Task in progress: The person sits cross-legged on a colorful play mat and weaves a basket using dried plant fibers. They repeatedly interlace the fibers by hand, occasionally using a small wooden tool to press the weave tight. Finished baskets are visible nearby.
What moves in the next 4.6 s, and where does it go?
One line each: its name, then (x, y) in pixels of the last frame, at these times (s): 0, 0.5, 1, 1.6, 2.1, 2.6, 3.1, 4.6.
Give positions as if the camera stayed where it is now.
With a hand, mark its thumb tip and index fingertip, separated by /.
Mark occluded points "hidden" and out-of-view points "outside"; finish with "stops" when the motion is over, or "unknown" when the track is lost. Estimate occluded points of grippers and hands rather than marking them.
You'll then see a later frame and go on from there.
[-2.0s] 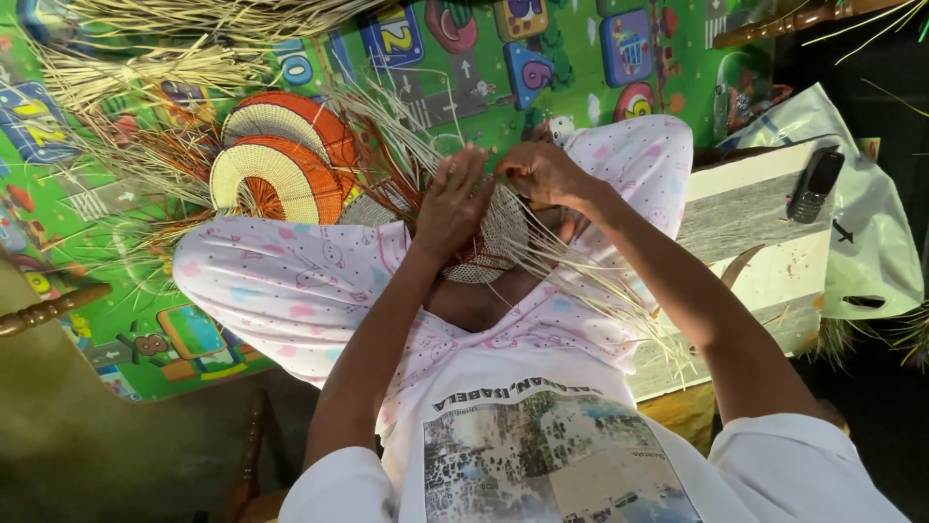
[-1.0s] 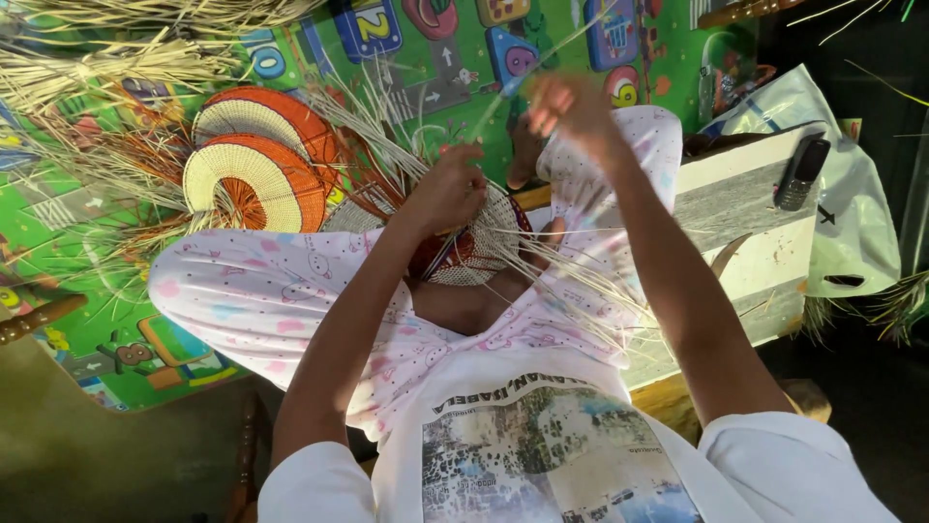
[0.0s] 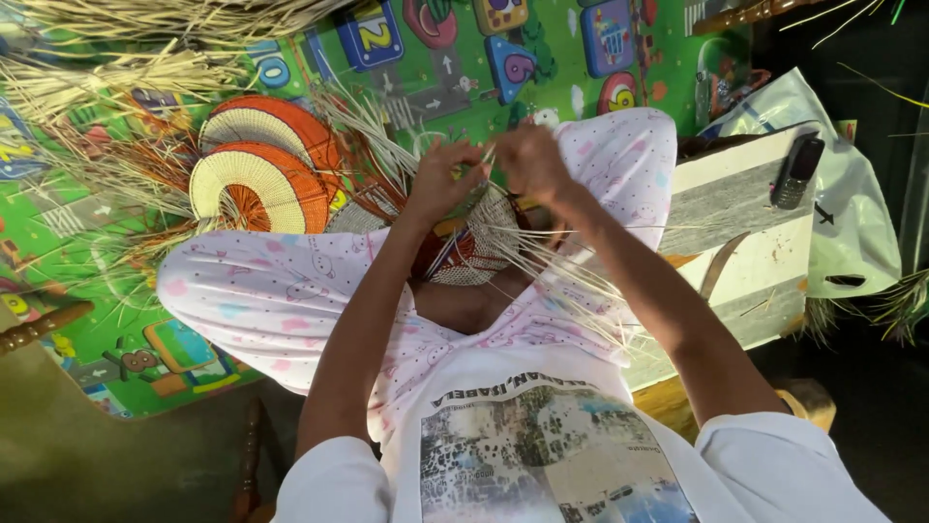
partly woven basket with loose cream and orange fibers: (467, 237) (470, 237) (473, 236) (480, 248) (471, 254) (475, 256) (453, 254) (457, 250)
left hand: (488, 166)/(487, 155) (483, 180)/(470, 175) (490, 163)/(483, 169) (485, 202)/(478, 215) (441, 266)/(433, 265) (194, 285)/(203, 282) (371, 425)/(376, 447) (452, 223)/(458, 228)
right hand: (495, 138)/(491, 156) (484, 197)/(478, 175) (545, 106)/(516, 100) (490, 178)/(484, 170) (461, 284)/(443, 263) (469, 291)/(446, 260) (450, 286)/(429, 268) (470, 215)/(482, 218)

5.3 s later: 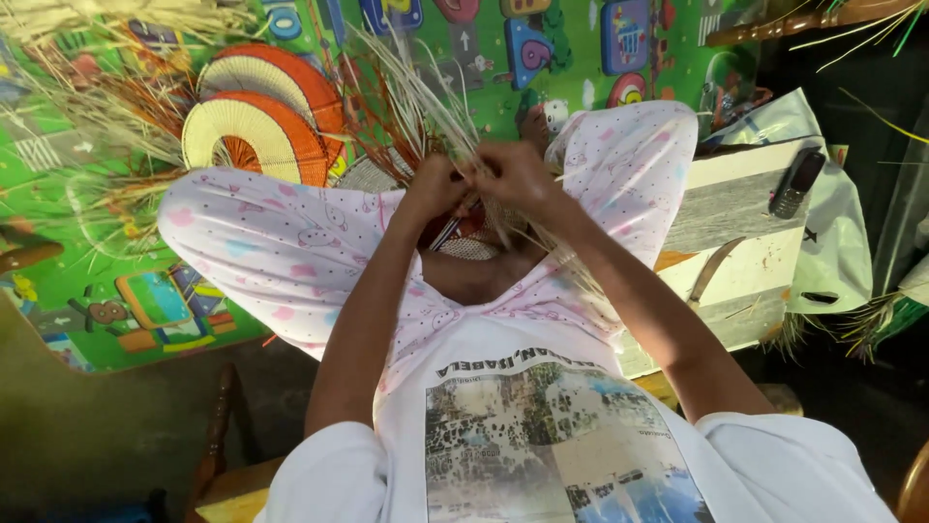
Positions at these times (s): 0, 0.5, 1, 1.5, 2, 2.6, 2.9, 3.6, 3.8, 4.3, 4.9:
left hand: (472, 181)/(469, 184) (479, 189)/(472, 194) (481, 179)/(469, 194) (484, 192)/(459, 201) (478, 172)/(468, 193) (481, 173)/(466, 184) (479, 158)/(476, 177) (481, 174)/(473, 192) (476, 168)/(460, 187) (480, 166)/(466, 189) (477, 163)/(465, 181)
right hand: (466, 175)/(480, 186) (459, 139)/(489, 150) (464, 163)/(501, 180) (497, 193)/(510, 190) (466, 169)/(506, 170) (468, 150)/(470, 149) (470, 158)/(485, 167) (468, 159)/(478, 164) (503, 185)/(521, 190) (480, 147)/(498, 149) (495, 152)/(502, 174)

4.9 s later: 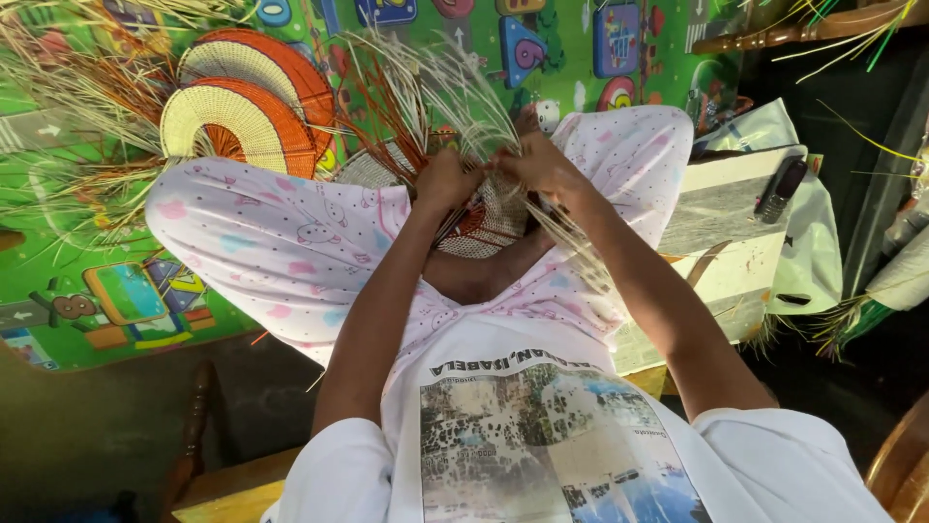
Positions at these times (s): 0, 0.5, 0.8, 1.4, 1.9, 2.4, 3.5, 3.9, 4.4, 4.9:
left hand: (479, 165)/(467, 182) (475, 161)/(461, 168) (497, 166)/(471, 161) (488, 163)/(472, 170) stops
right hand: (497, 154)/(503, 177) (470, 167)/(497, 169) (499, 159)/(515, 158) (502, 171)/(519, 182) (486, 159)/(505, 166) (487, 162)/(492, 160) (496, 181)/(529, 187) (493, 143)/(511, 138) (500, 153)/(525, 158) (496, 160)/(501, 153)

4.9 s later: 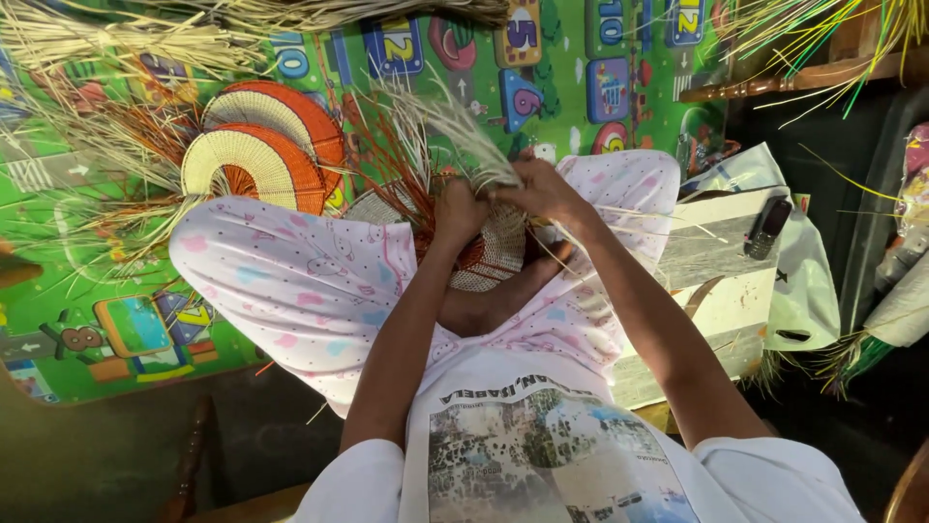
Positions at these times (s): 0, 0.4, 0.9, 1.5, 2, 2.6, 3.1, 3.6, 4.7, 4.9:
left hand: (488, 193)/(472, 212) (488, 195)/(478, 210) (488, 203)/(480, 213) (487, 182)/(477, 194) (314, 50)/(301, 73) (425, 114)/(442, 92) (497, 199)/(505, 184) (492, 190)/(485, 190) (502, 190)/(496, 192) (505, 172)/(502, 177)
right hand: (494, 198)/(498, 192) (503, 194)/(525, 196) (501, 200)/(502, 191) (499, 168)/(503, 163) (595, 216)/(600, 230) (651, 209)/(664, 234) (513, 189)/(506, 187) (506, 166)/(499, 169) (507, 202)/(501, 188) (512, 168)/(508, 169)

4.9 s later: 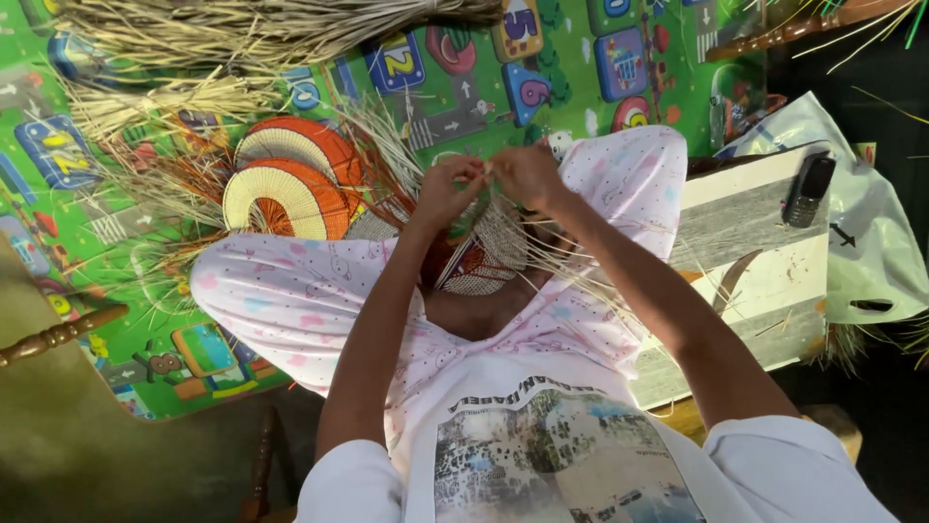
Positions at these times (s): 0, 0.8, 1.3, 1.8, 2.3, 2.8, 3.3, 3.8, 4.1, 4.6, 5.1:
partly woven basket with loose cream and orange fibers: (478, 247) (478, 250) (479, 252) (479, 253) (479, 258) (471, 261) (461, 267) (469, 270) (468, 263) (469, 270) (468, 275)
left hand: (484, 177)/(482, 182) (484, 183)/(479, 191) (485, 182)/(475, 184) (463, 242)/(455, 258) (439, 266)/(436, 279) (431, 265)/(424, 276) (398, 197)/(392, 202) (449, 286)/(445, 290) (366, 412)/(366, 417) (507, 321)/(493, 311) (511, 339)/(497, 334)
right hand: (491, 171)/(489, 172) (489, 196)/(486, 185) (494, 201)/(483, 195) (489, 213)/(489, 207) (473, 202)/(471, 195) (465, 222)/(449, 214) (461, 224)/(455, 225) (460, 240)/(439, 233) (509, 188)/(493, 181) (491, 195)/(476, 185) (509, 209)/(493, 200)

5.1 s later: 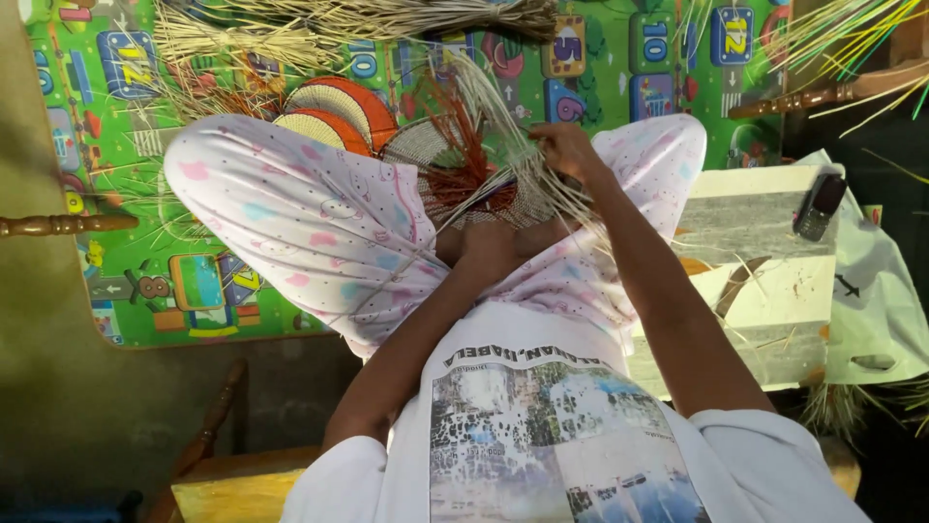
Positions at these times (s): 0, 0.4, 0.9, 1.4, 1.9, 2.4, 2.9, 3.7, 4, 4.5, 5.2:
partly woven basket with loose cream and orange fibers: (488, 192) (493, 196) (507, 183) (507, 167) (493, 168) (492, 170) (501, 159) (502, 152) (508, 143) (513, 122) (517, 130)
left hand: (519, 254)/(506, 250) (523, 258)/(509, 258) (495, 164)/(495, 168) (498, 159)/(486, 164) (461, 172)/(454, 176) (397, 133)/(389, 138) (293, 267)/(295, 237) (531, 106)/(517, 130) (531, 41)/(535, 63) outside (511, 136)/(514, 138)
right hand: (538, 142)/(525, 130) (547, 162)/(535, 151) (526, 141)/(520, 132) (521, 131)/(521, 141) (508, 90)/(508, 94) (470, 190)/(457, 165) (477, 181)/(463, 158) (550, 123)/(548, 129) (538, 117)/(537, 120) (545, 91)/(565, 112) outside

